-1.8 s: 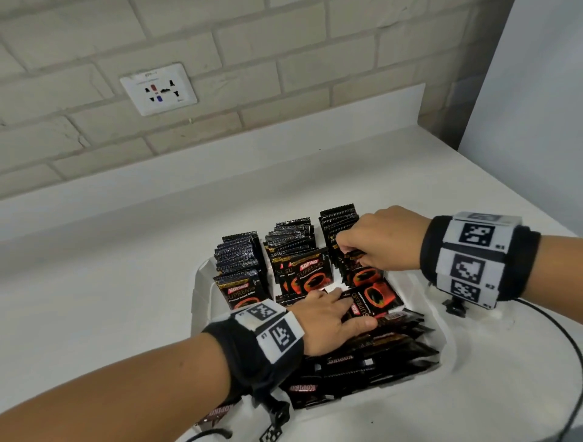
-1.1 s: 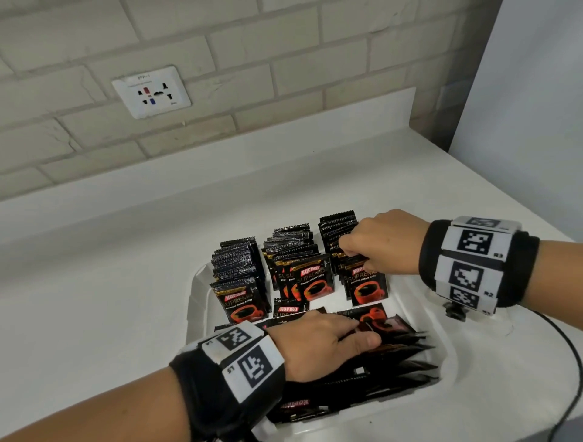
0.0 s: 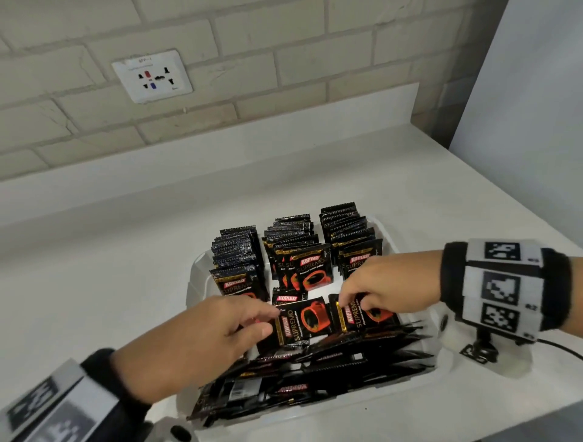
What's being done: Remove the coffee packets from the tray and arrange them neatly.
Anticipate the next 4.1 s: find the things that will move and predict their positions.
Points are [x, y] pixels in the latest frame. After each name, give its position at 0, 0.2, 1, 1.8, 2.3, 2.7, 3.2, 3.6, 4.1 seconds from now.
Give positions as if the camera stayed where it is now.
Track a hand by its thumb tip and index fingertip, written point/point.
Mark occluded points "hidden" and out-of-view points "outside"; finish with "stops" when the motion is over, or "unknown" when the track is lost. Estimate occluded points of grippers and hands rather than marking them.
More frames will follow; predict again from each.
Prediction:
bunch of black coffee packets: [302, 323] [299, 322] [296, 321] [293, 326] [292, 326] [293, 317] [245, 262] [299, 258] [299, 264]
few black coffee packets: hidden hidden hidden [351, 318] [351, 323] [352, 319] [384, 196] hidden hidden
left hand: [280, 318]/[297, 298] [270, 314]/[282, 303] [305, 313]/[291, 305] [272, 320]/[273, 328] [274, 321]/[276, 330] [279, 320]/[262, 316] [219, 257]/[210, 226] [260, 266]/[278, 253] [303, 279]/[292, 243]
right hand: [352, 302]/[332, 302] [334, 304]/[315, 307] [321, 307]/[296, 320] [312, 277]/[284, 293] [357, 338]/[320, 309] [360, 315]/[337, 314] [396, 212]/[382, 176] [320, 267]/[309, 236] [312, 266]/[328, 218]

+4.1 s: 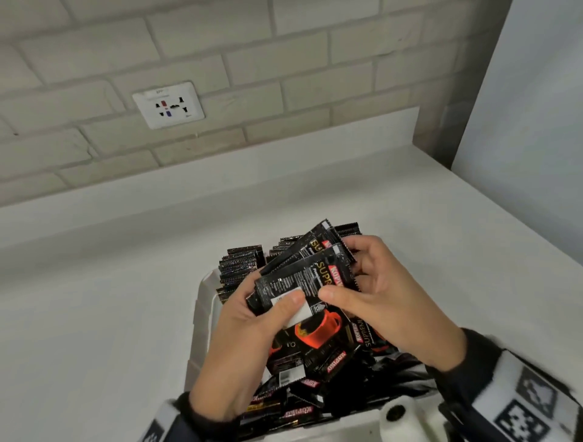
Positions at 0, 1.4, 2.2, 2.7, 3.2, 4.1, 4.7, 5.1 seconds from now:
bunch of black coffee packets: [303, 284] [248, 283] [239, 282] [263, 286] [294, 287] [237, 280] [252, 285] [261, 286]
black Kopiko coffee packet: hidden hidden [389, 335] [310, 255] [335, 288] [367, 295] [366, 306] [371, 320]
black Kopiko coffee packet: hidden [352, 333] [393, 335] [334, 259] [318, 285] [248, 274] [264, 280] [275, 279]
left hand: [307, 299]/[297, 264] [249, 305]/[243, 273] [231, 318]/[232, 273] [262, 295]/[260, 270] [312, 299]/[315, 275] [249, 298]/[243, 268] [278, 324]/[262, 275] [282, 329]/[265, 269]
right hand: [316, 287]/[331, 241] [356, 338]/[322, 320] [350, 331]/[347, 315] [336, 234]/[332, 224] [321, 259]/[325, 238] [369, 277]/[370, 273] [368, 264]/[364, 254] [357, 296]/[345, 294]

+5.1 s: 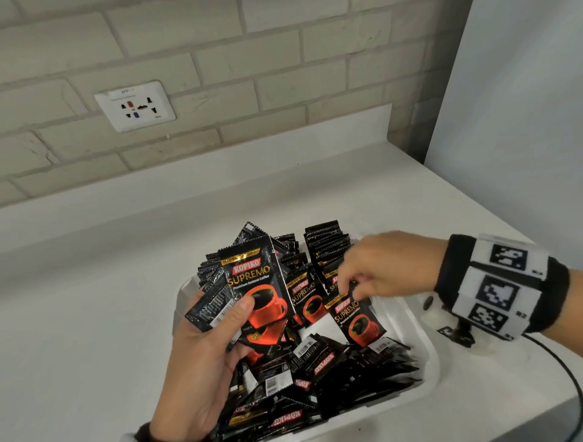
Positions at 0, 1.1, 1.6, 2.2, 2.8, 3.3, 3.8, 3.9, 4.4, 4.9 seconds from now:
bunch of black coffee packets: [241, 292] [235, 289] [238, 289] [283, 285] [248, 291] [247, 293] [266, 291] [277, 288] [287, 287] [278, 301]
black Kopiko coffee packet: [355, 317] [344, 283] [348, 291] [348, 291] hidden hidden hidden hidden hidden hidden
black Kopiko coffee packet: [255, 283] [249, 285] [252, 286] [311, 284] [355, 286] [349, 291] [348, 299] stops
black Kopiko coffee packet: hidden hidden hidden hidden [243, 291] [244, 297] [265, 293] [275, 292] [297, 285] [299, 267]
left hand: [264, 336]/[246, 273] [254, 349]/[247, 277] [259, 349]/[247, 275] [296, 310]/[287, 275] [258, 311]/[234, 274] [250, 334]/[238, 277] [273, 299]/[254, 270] [282, 301]/[264, 264] [278, 297]/[257, 275] [261, 291]/[271, 275]
right hand: [340, 294]/[328, 293] [354, 313]/[333, 312] [356, 322]/[340, 328] [303, 283]/[312, 258] [355, 265]/[351, 267] [351, 267]/[356, 266] [315, 253]/[325, 240] [299, 279]/[312, 261] [316, 275]/[327, 270] [322, 253]/[331, 252]

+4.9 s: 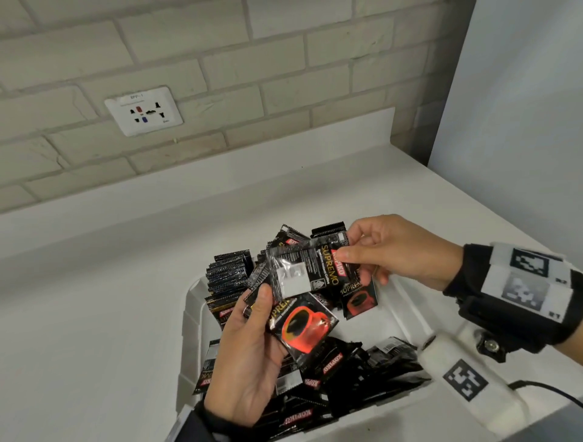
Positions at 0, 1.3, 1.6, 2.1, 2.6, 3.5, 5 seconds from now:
bunch of black coffee packets: [287, 301] [251, 295] [254, 295] [256, 298] [266, 248] [287, 260] [247, 276]
black Kopiko coffee packet: [308, 267] [356, 292] [353, 295] [356, 295] [362, 310] [362, 310] hidden
black Kopiko coffee packet: [301, 324] [258, 325] [261, 325] [262, 327] [289, 284] [310, 253] [361, 298]
left hand: [271, 291]/[279, 276] [235, 293]/[241, 273] [240, 294]/[242, 279] [240, 295]/[245, 278] [268, 253]/[252, 238] [299, 273]/[278, 252] [238, 283]/[231, 263]
right hand: [330, 253]/[340, 252] [352, 274]/[338, 268] [354, 271]/[336, 266] [354, 267]/[329, 252] [291, 294]/[303, 280] [311, 273]/[321, 265] [367, 275]/[371, 273]

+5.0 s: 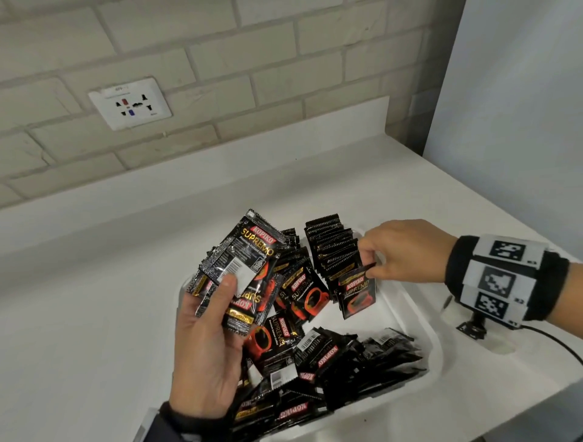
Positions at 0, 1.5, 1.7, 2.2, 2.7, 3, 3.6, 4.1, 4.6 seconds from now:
bunch of black coffee packets: [239, 272] [285, 291] [281, 292] [253, 285] [259, 286] [268, 280] [253, 273] [205, 282] [268, 279]
black Kopiko coffee packet: [246, 251] [342, 252] [339, 238] [363, 295] [359, 300] [360, 309] stops
black Kopiko coffee packet: hidden hidden hidden hidden hidden hidden [338, 227] [397, 215] [366, 243]
left hand: [229, 279]/[222, 258] [291, 277]/[285, 259] [283, 278]/[276, 261] [245, 279]/[243, 259] [252, 281]/[244, 268] [271, 275]/[263, 259] [253, 264]/[256, 256] [201, 247]/[205, 263] [262, 260]/[286, 250]
right hand: [361, 267]/[365, 265] [364, 234]/[345, 250] [383, 228]/[345, 230] [357, 278]/[325, 266] [382, 282]/[345, 273] [353, 266]/[338, 253] [345, 234]/[341, 224] [386, 230]/[371, 198] [373, 239]/[351, 220]

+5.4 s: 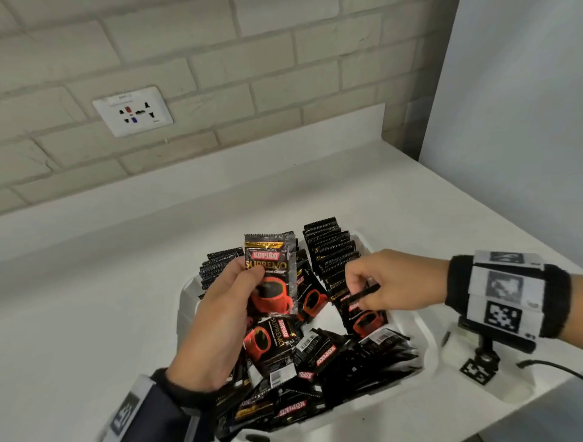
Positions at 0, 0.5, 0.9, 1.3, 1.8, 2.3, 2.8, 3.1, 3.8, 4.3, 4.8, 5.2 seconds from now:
bunch of black coffee packets: [271, 273] [308, 286] [353, 304] [349, 304] [354, 304] [355, 305] [350, 305] [351, 303] [347, 292] [350, 287] stops
black Kopiko coffee packet: [364, 310] [362, 313] [366, 295] [374, 297] [378, 301] [378, 301] [378, 301] [378, 301] hidden hidden hidden hidden
left hand: [263, 265]/[274, 271] [305, 292]/[299, 279] [342, 303]/[335, 297] [344, 298]/[335, 290] [350, 295]/[330, 297] [347, 295]/[322, 302] [342, 296]/[329, 304] [343, 292]/[330, 294] [344, 291]/[324, 277] [350, 289]/[317, 263] [324, 292]/[313, 252] [215, 361]/[222, 346]
right hand: [354, 301]/[354, 298] [351, 299]/[346, 282] [347, 279]/[361, 273] [366, 274]/[364, 273] [370, 273]/[359, 263] [361, 279]/[348, 261] [365, 278]/[353, 260] [370, 272]/[371, 273] [364, 318]/[362, 327] [361, 321]/[351, 329] [383, 321]/[353, 309] [309, 341]/[280, 327]

